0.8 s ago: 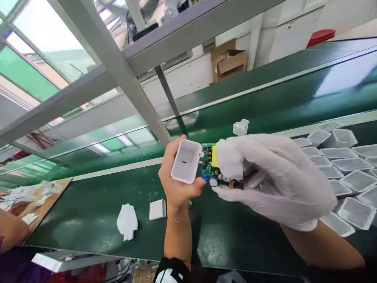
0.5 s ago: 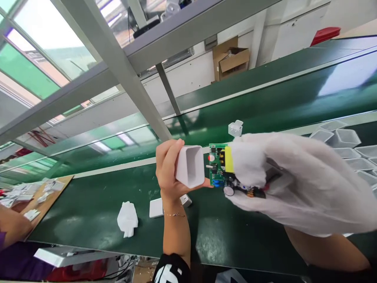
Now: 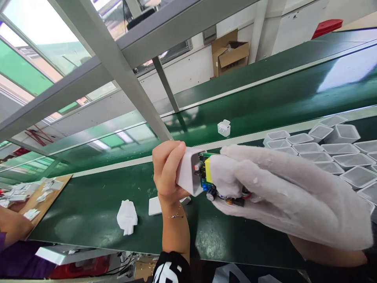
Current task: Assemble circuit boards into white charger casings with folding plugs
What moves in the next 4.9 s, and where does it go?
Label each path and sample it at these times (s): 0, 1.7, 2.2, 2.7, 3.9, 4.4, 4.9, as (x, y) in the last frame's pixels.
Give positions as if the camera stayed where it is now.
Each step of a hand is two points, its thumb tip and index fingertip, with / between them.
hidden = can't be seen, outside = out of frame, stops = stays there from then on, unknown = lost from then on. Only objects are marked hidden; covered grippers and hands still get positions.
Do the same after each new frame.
white charger casing: (190, 171) (195, 170) (196, 171) (198, 174) (211, 163) (216, 168) (213, 163)
circuit board with wired white plug: (219, 177) (214, 176) (216, 179) (218, 180) (216, 165) (226, 170) (219, 165)
left hand: (187, 160)/(184, 145) (195, 161)/(191, 143) (197, 169)/(191, 146) (200, 170)/(198, 150) (221, 174)/(215, 150) (228, 176)/(227, 152) (230, 178)/(220, 146)
right hand: (219, 187)/(212, 189) (218, 178)/(212, 179) (224, 189)/(208, 175) (228, 199)/(210, 182) (209, 152)/(196, 144) (215, 146)/(197, 135) unknown

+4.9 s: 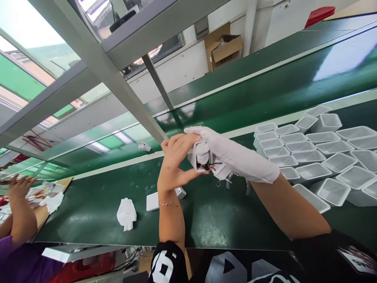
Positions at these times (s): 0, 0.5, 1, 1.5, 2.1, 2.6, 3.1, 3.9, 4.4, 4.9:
white charger casing: (197, 157) (200, 155) (198, 154) (195, 159) (183, 215) (187, 225) (193, 221) (202, 209) (212, 214) (214, 216)
circuit board with wired white plug: (203, 159) (202, 154) (200, 156) (198, 160) (186, 224) (192, 234) (192, 223) (208, 215) (217, 217) (217, 219)
left hand: (213, 170)/(203, 141) (214, 172)/(202, 140) (212, 172)/(200, 138) (211, 177)/(198, 140) (198, 232)/(185, 203) (200, 239)/(190, 215) (200, 234)/(192, 214) (206, 220)/(205, 207) (216, 223)/(214, 206) (219, 223)/(215, 206)

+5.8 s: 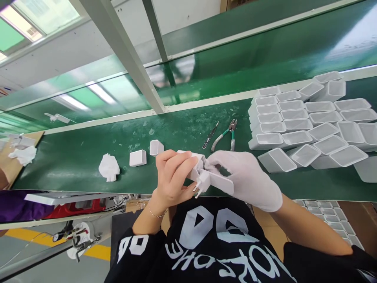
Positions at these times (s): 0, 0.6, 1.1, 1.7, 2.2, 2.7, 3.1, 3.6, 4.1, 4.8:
white charger casing: (196, 164) (200, 166) (202, 167) (200, 157) (204, 159) (194, 163) (198, 164) (200, 159) (186, 134) (185, 81)
circuit board with wired white plug: (200, 169) (203, 169) (204, 169) (202, 167) (204, 168) (198, 168) (197, 165) (198, 160) hidden hidden
left hand: (198, 173)/(199, 161) (204, 173)/(202, 160) (214, 179)/(203, 157) (214, 178)/(204, 149) (209, 182)/(207, 148) (198, 182)/(202, 149) (198, 188)/(210, 144) (202, 180)/(203, 145) (169, 125)/(189, 129) (185, 74)/(182, 76)
right hand: (212, 167)/(216, 178) (215, 166)/(228, 175) (205, 147)/(209, 155) (193, 148)/(185, 145) (194, 158)/(190, 139) (274, 163)/(201, 194) (215, 137)/(211, 140) (196, 139)/(187, 133) (204, 114)/(194, 128) (192, 142)/(193, 145)

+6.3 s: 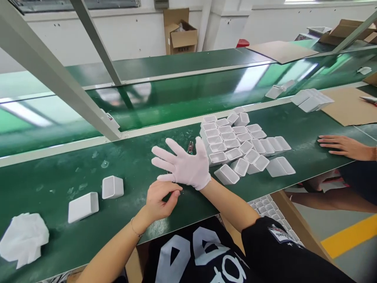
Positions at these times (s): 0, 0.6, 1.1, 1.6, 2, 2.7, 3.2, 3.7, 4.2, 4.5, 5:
left hand: (177, 190)/(182, 194) (171, 177)/(168, 189) (177, 181)/(174, 192) (176, 180)/(174, 187) (177, 185)/(177, 192) (179, 184)/(175, 194) (177, 182)/(177, 186) (177, 183)/(177, 189) (177, 180)/(173, 190) (183, 183)/(179, 186) (191, 192)/(187, 199)
right hand: (182, 145)/(159, 142) (162, 159)/(165, 141) (167, 157)/(179, 167) (165, 158)/(178, 172) (169, 157)/(174, 169) (170, 157)/(180, 171) (165, 157)/(180, 169) (163, 157)/(173, 169) (196, 138)/(171, 134) (197, 139)/(172, 133) (193, 142)/(171, 136)

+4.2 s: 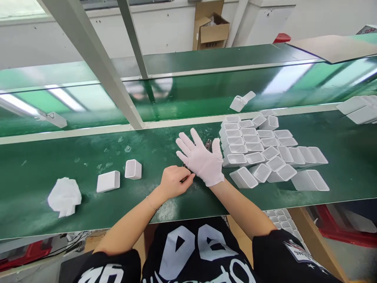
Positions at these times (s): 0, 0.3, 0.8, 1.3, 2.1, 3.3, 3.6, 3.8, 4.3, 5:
left hand: (193, 173)/(187, 182) (197, 177)/(193, 180) (205, 187)/(200, 193) (211, 200)/(205, 205) (204, 187)/(201, 189) (202, 189)/(202, 193) (201, 189)/(202, 193) (202, 190)/(202, 193) (202, 189)/(202, 192) (202, 191)/(197, 196)
right hand: (217, 136)/(192, 128) (217, 136)/(192, 127) (213, 139)/(191, 130) (209, 140)/(200, 131) (218, 137)/(195, 129) (202, 141)/(184, 145) (201, 142)/(183, 146) (202, 141)/(181, 147) (207, 138)/(179, 135) (182, 157)/(180, 135)

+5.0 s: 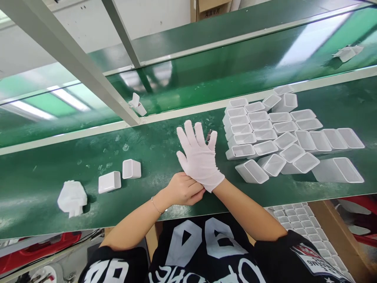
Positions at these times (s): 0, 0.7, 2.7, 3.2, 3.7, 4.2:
left hand: (203, 188)/(198, 192) (205, 189)/(198, 193) (214, 195)/(211, 193) (213, 196)/(209, 194) (212, 199)/(208, 195) (203, 194)/(198, 195)
right hand: (180, 152)/(176, 129) (181, 152)/(182, 139) (179, 159)/(190, 162) unknown

